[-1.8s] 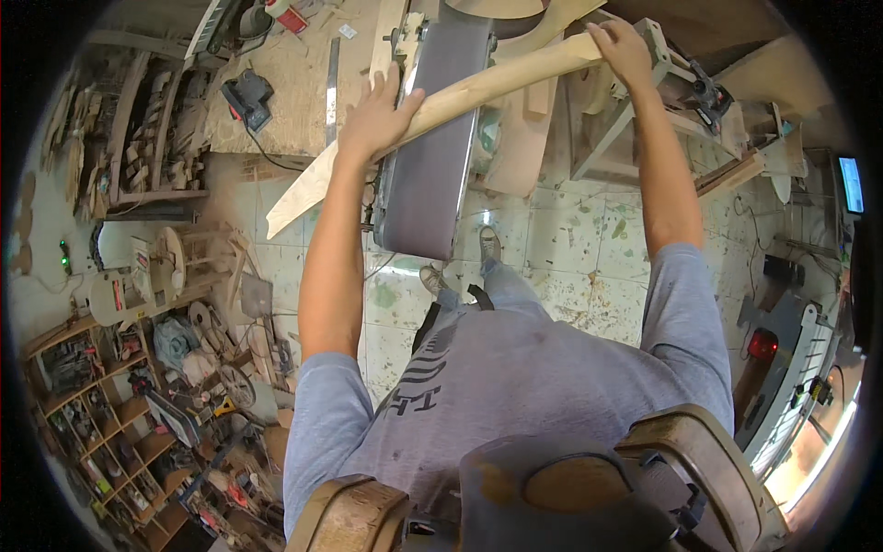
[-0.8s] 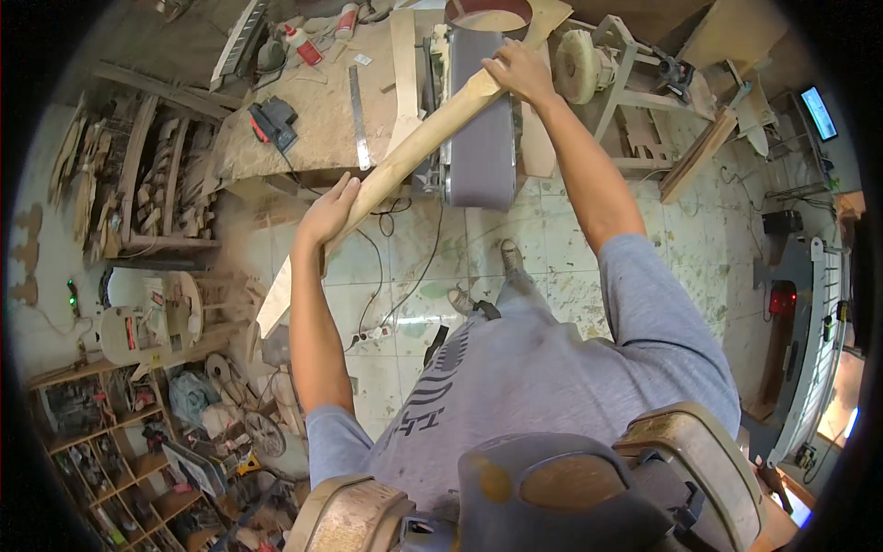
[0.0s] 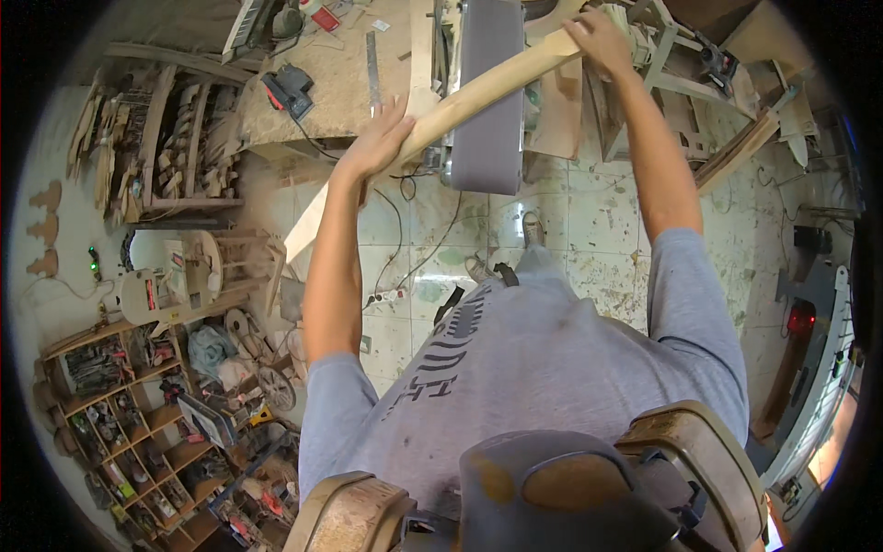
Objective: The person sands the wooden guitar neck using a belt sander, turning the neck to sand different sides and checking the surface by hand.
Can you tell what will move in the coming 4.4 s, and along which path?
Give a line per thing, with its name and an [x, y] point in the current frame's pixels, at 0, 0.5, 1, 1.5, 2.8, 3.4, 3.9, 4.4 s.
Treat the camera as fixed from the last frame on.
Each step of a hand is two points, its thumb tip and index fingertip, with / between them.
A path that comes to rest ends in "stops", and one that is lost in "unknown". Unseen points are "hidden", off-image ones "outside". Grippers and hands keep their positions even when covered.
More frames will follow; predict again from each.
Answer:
pale wooden guitar neck: [433, 126] [510, 80] [466, 90] [419, 125] [396, 147] [392, 153] [477, 84] [520, 62]
left hand: [409, 118]/[403, 92] [496, 65]/[484, 43] [446, 75]/[427, 61] [399, 130]/[394, 138] [376, 165]/[386, 156] [372, 150]/[383, 164] [465, 68]/[445, 40] [514, 40]/[493, 12]
right hand: [566, 24]/[577, 13] [628, 8]/[635, 8] outside [497, 20]/outside [480, 28]/[483, 30] [490, 35]/[491, 29] [616, 36]/[615, 31] [638, 19]/[643, 17]

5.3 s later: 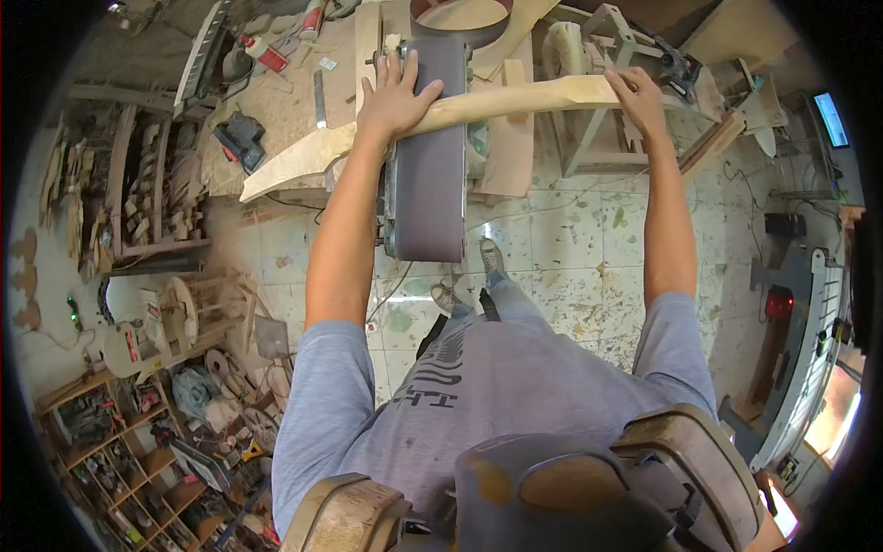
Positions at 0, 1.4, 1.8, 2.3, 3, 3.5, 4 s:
pale wooden guitar neck: [444, 113] [425, 118] [383, 133] [465, 115] [381, 136] [350, 164] [446, 117]
right hand: [610, 75]/[610, 71] [594, 79]/[595, 76] [557, 88]/[557, 83] [631, 87]/[630, 84] [522, 69]/[525, 67] [493, 95]/[493, 88] [603, 73]/[600, 66]

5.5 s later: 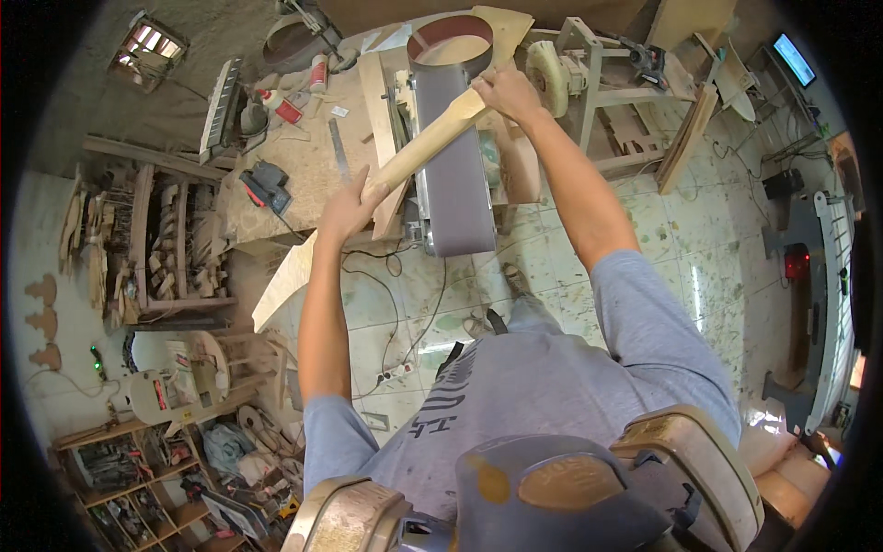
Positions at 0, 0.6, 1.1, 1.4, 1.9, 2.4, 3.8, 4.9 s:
pale wooden guitar neck: [388, 177] [353, 219] [339, 232] [312, 235] [294, 204] [296, 235] [251, 201] [195, 232]
left hand: [386, 188]/[364, 169] [353, 248]/[337, 208] [334, 316]/[338, 283] [334, 292]/[342, 266] [299, 231]/[337, 215] [234, 199]/[271, 153] [196, 151]/[225, 123] [170, 129]/[203, 85]
right hand: [473, 86]/[484, 84] [436, 115]/[448, 107] [513, 61]/[494, 50] [438, 187]/[423, 175] [389, 325]/[387, 282] [370, 322]/[367, 292] [271, 286]/[246, 260] [233, 411]/[197, 436]

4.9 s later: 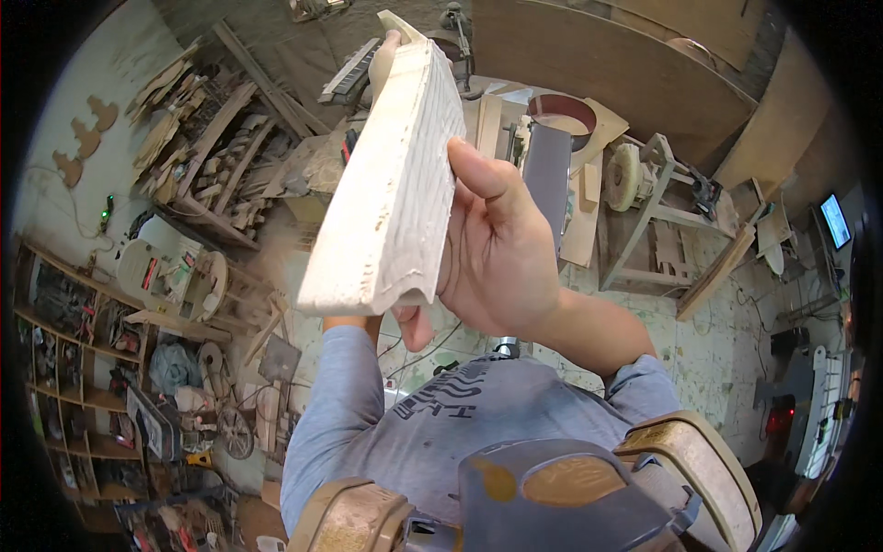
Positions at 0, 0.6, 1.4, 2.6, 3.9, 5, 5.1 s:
pale wooden guitar neck: [411, 90] [404, 67] [414, 79] [594, 204] [595, 181] [602, 187] [601, 188]
left hand: [384, 35]/[436, 26] [392, 29]/[443, 23] [396, 41]/[436, 33] [478, 185]/[479, 160] [493, 145]/[492, 140] [503, 152]/[501, 146] [503, 153]/[501, 145]
right hand: [468, 143]/[354, 170] [481, 107]/[325, 179] [430, 187]/[419, 163] [693, 245]/[684, 208] [686, 205]/[683, 187] [692, 210]/[690, 193] [692, 208]/[689, 192]

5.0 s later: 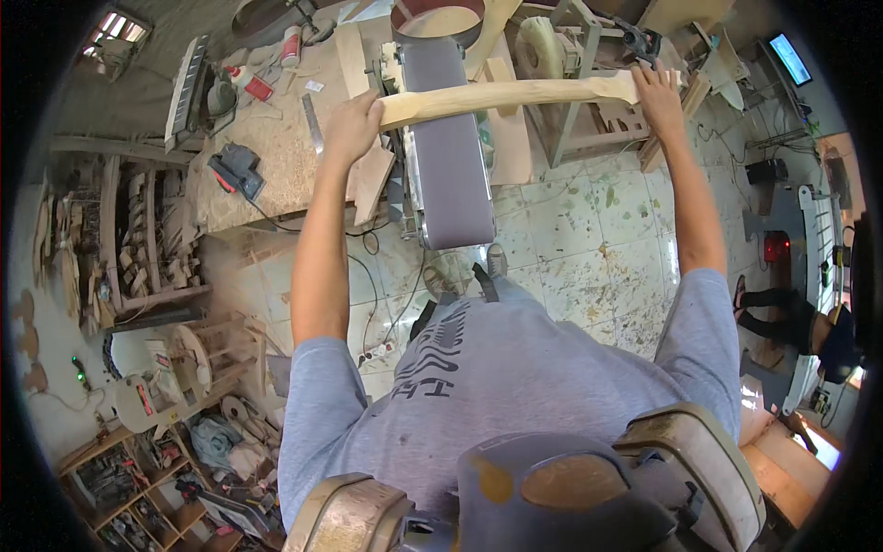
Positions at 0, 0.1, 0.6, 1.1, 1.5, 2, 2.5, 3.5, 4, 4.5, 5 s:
pale wooden guitar neck: [521, 92] [521, 93] [444, 103] [527, 94] [455, 100] [508, 94] [515, 88] [431, 109] [429, 111] [550, 97] [514, 92]
left hand: [380, 102]/[375, 92] [379, 103]/[374, 91] [288, 141]/[289, 130] [378, 105]/[373, 91] [298, 139]/[298, 125] [353, 111]/[350, 95] [367, 111]/[358, 94] [278, 154]/[275, 138] [278, 156]/[276, 141] [413, 99]/[402, 77] [378, 117]/[361, 95]
right hand: [645, 86]/[637, 66] [643, 84]/[636, 66] [568, 80]/[559, 57] [647, 89]/[638, 69] [576, 79]/[569, 56] [632, 93]/[621, 69] [632, 83]/[624, 59] [551, 83]/[547, 63] [556, 88]/[546, 62] [672, 112]/[661, 85] [635, 85]/[625, 60]

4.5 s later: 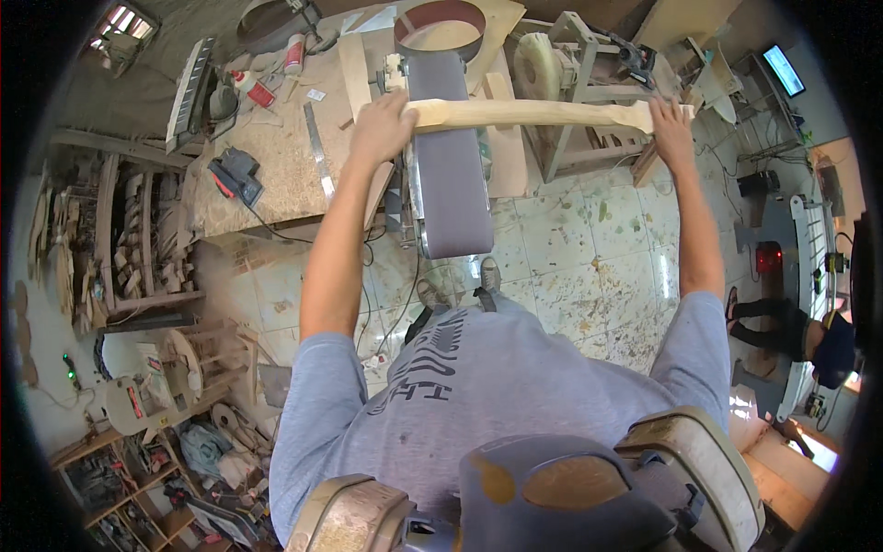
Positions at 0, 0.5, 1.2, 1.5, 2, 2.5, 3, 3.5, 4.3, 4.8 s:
pale wooden guitar neck: [546, 112] [511, 106] [430, 121] [455, 116] [414, 129] [451, 118] [439, 122] [536, 113] [427, 120] [477, 111]
left hand: [414, 111]/[403, 90] [379, 128]/[363, 105] [290, 160]/[279, 139] [315, 150]/[302, 128] [274, 174]/[264, 155] [314, 153]/[300, 131] [297, 158]/[287, 135] [402, 124]/[382, 97] [291, 169]/[275, 147] [342, 143]/[323, 119]
right hand: [664, 127]/[654, 101] [628, 100]/[619, 76] [548, 98]/[544, 78] [577, 100]/[571, 77] [531, 103]/[527, 82] [576, 102]/[570, 78] [561, 108]/[558, 86] [651, 122]/[640, 94] [543, 91]/[543, 71] [600, 101]/[593, 77]

